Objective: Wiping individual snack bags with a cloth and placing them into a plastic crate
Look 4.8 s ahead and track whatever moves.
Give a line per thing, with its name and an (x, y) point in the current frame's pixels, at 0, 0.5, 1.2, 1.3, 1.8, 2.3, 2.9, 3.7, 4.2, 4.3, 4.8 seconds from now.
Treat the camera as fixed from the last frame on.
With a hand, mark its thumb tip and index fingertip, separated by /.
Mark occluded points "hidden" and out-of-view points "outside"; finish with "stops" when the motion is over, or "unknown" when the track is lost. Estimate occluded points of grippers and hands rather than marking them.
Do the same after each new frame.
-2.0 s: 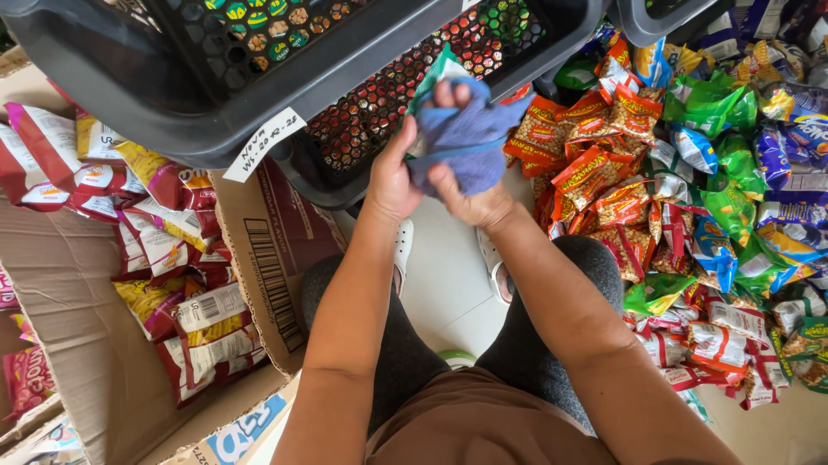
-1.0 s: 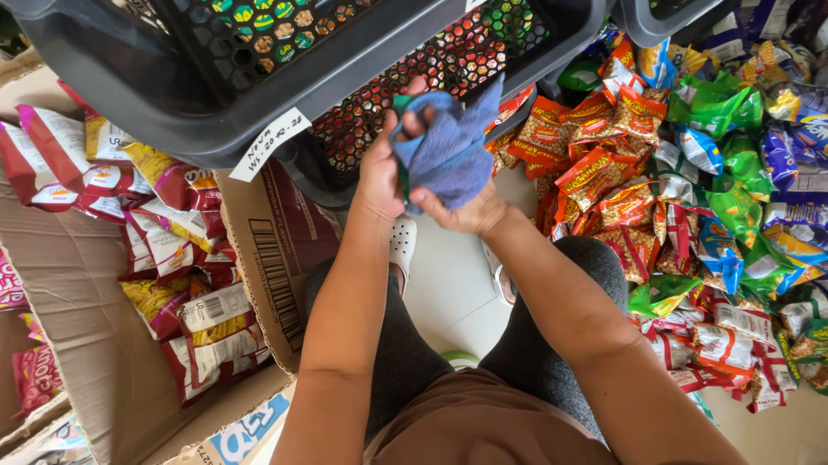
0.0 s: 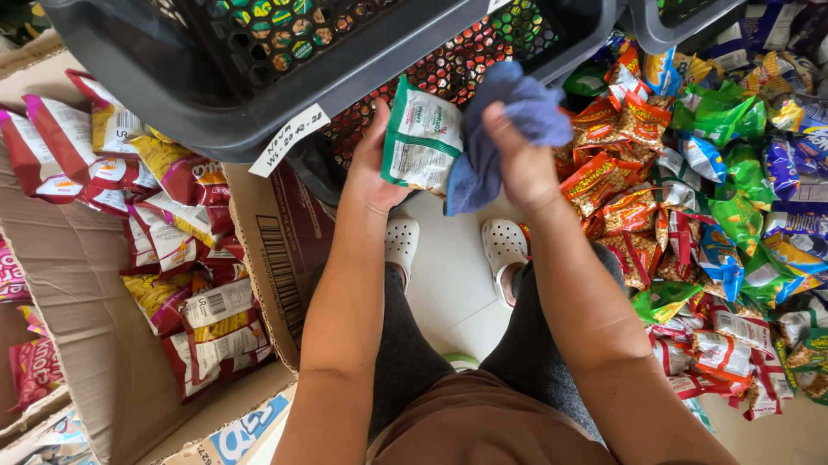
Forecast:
green Nagaraya snack bag: (422, 139) (394, 158) (391, 175) (422, 167) (396, 126) (456, 136) (447, 95) (419, 113) (453, 137) (453, 137) (445, 176)
blue cloth: (505, 129) (442, 136) (439, 150) (466, 129) (437, 172) (523, 142) (450, 153) (464, 141) (525, 118) (537, 109) (489, 132)
left hand: (378, 104)/(428, 103) (360, 110)/(433, 108) (369, 111)/(431, 110) (377, 115)/(437, 115) (373, 116)/(427, 116) (433, 137)/(443, 125) (421, 120)/(441, 125) (405, 124)/(447, 123) (423, 128)/(460, 121) (446, 154)/(452, 133) (473, 182)/(477, 166)
right hand: (491, 112)/(492, 91) (413, 184)/(410, 138) (412, 208)/(413, 151) (439, 165)/(433, 139) (405, 212)/(411, 154) (489, 131)/(492, 110) (418, 197)/(432, 133) (433, 183)/(431, 182) (567, 84)/(516, 79) (595, 88)/(536, 70) (454, 167)/(459, 129)

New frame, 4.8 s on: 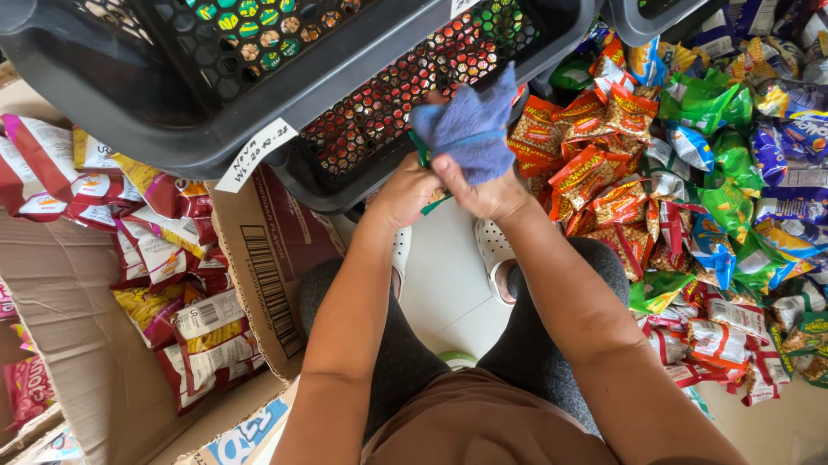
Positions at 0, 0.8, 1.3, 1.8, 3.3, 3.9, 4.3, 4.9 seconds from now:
green Nagaraya snack bag: (430, 174) (437, 150) (413, 121) (407, 129) (405, 106) (443, 150) (430, 109) (430, 165)
blue cloth: (471, 129) (508, 119) (540, 97) (476, 133) (456, 147) (508, 148) (458, 153) (482, 135)
left hand: (458, 180)/(461, 164) (432, 172)/(441, 145) (407, 138)/(420, 120) (385, 135)/(422, 121) (405, 99)/(440, 109) (411, 140)/(443, 131) (425, 123)/(431, 122) (398, 126)/(454, 125)
right hand: (437, 166)/(441, 127) (462, 115)/(477, 126) (540, 93)/(507, 133) (455, 114)/(440, 127) (425, 174)/(423, 152) (538, 86)/(479, 92) (452, 153)/(435, 148) (445, 137)/(438, 135)

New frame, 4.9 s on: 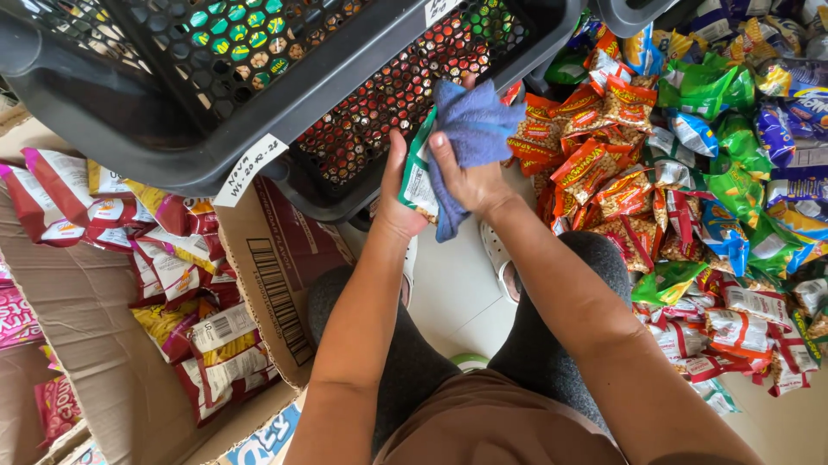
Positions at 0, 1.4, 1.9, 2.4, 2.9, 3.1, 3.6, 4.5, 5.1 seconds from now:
green Nagaraya snack bag: (422, 171) (412, 125) (431, 139) (417, 133) (446, 153) (453, 153) (463, 158) (456, 147) (453, 140)
blue cloth: (471, 137) (466, 162) (508, 131) (544, 103) (501, 136) (508, 128) (527, 114) (480, 133) (531, 99)
left hand: (388, 134)/(443, 129) (382, 133)/(365, 105) (400, 124)/(405, 126) (381, 123)/(391, 129) (451, 159)/(451, 166) (456, 157)/(456, 166) (448, 160)/(445, 168) (437, 173)/(449, 181) (422, 154)/(426, 161)
right hand: (433, 142)/(427, 140) (439, 141)/(438, 145) (452, 124)/(456, 115) (492, 80)/(501, 93) (443, 129)/(461, 135) (467, 127)/(471, 133) (509, 80)/(508, 103) (433, 152)/(456, 142) (561, 65)/(531, 71)

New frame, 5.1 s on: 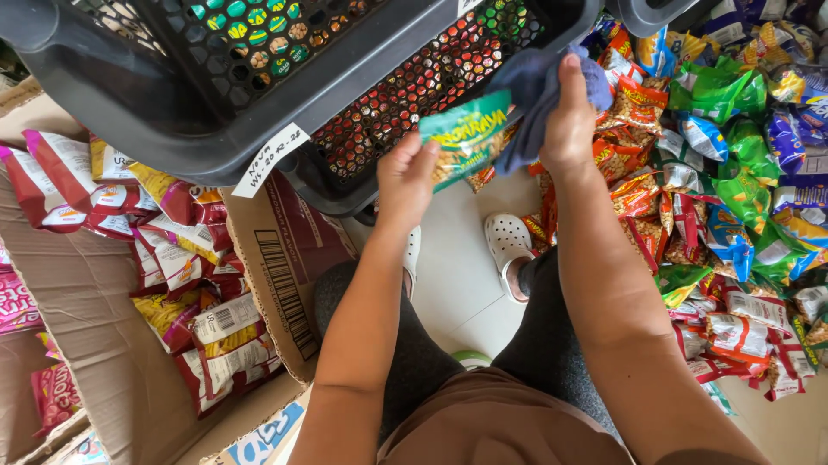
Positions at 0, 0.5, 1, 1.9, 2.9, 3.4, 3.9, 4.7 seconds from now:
green Nagaraya snack bag: (466, 137) (430, 116) (430, 110) (440, 106) (427, 121) (397, 113) (412, 120) (451, 141)
blue cloth: (546, 98) (572, 91) (547, 103) (506, 127) (519, 95) (475, 152) (514, 103) (521, 153)
left hand: (434, 150)/(438, 157) (395, 127)/(401, 114) (393, 120)/(391, 108) (406, 127)/(404, 111) (426, 132)/(405, 115) (391, 129)/(397, 121) (410, 119)/(405, 115) (422, 117)/(435, 131)
right hand: (578, 65)/(546, 70) (597, 75)/(580, 54) (523, 147)/(519, 130) (470, 97)/(469, 139) (498, 80)/(499, 107) (443, 140)/(446, 162) (471, 150)/(471, 144) (480, 117)/(493, 149)

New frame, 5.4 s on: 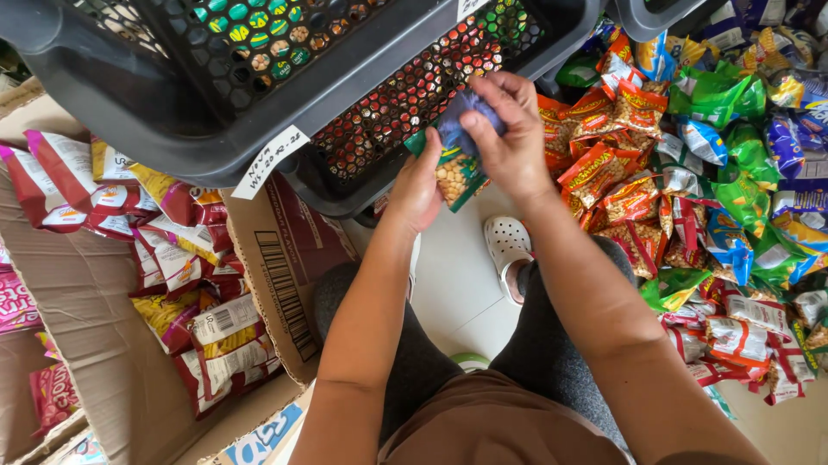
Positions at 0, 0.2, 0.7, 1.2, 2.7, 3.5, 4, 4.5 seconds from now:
green Nagaraya snack bag: (453, 168) (447, 100) (447, 136) (437, 105) (390, 129) (361, 134) (366, 137) (368, 136)
blue cloth: (468, 119) (451, 128) (517, 83) (432, 136) (511, 72) (437, 94) (472, 120) (513, 201)
left hand: (428, 134)/(459, 136) (408, 131)/(450, 128) (399, 132)/(442, 117) (385, 127)/(434, 116) (342, 123)/(381, 108) (307, 116)/(335, 106) (320, 131)/(347, 115) (305, 122)/(340, 111)
right hand: (460, 119)/(470, 83) (420, 164)/(426, 117) (519, 85)/(522, 61) (435, 158)/(428, 121) (526, 84)/(507, 72) (430, 131)/(443, 118) (516, 61)/(493, 94) (495, 181)/(530, 192)

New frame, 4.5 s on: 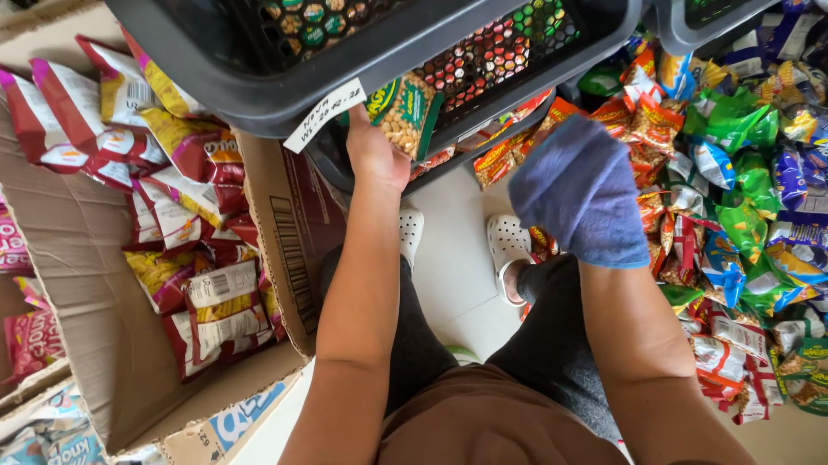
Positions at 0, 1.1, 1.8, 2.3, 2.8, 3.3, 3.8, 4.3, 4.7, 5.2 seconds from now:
green Nagaraya snack bag: (404, 114) hidden hidden (499, 116) (501, 118) (482, 115) (467, 104) (477, 115) (462, 114) (456, 75)
blue cloth: (580, 189) (460, 129) (473, 121) (520, 127) (516, 119) (499, 118) (536, 131) (531, 168) (491, 144) (470, 127)
left hand: (344, 90)/(377, 84) (483, 122)/(480, 94) (501, 107)/(507, 61) (487, 118)/(517, 110) (486, 108)/(521, 119) (464, 117)/(503, 116) (438, 96)/(464, 87) (469, 105)/(451, 92) (423, 98)/(453, 70) (430, 111)/(448, 102)
right hand: (565, 165)/(598, 181) (482, 128)/(524, 62) (513, 112)/(531, 64) (538, 92)/(530, 69) (533, 92)/(517, 82) (510, 98)/(510, 73) (528, 81)/(528, 54) (477, 151)/(494, 124) (484, 125)/(484, 83) (454, 155)/(467, 106)

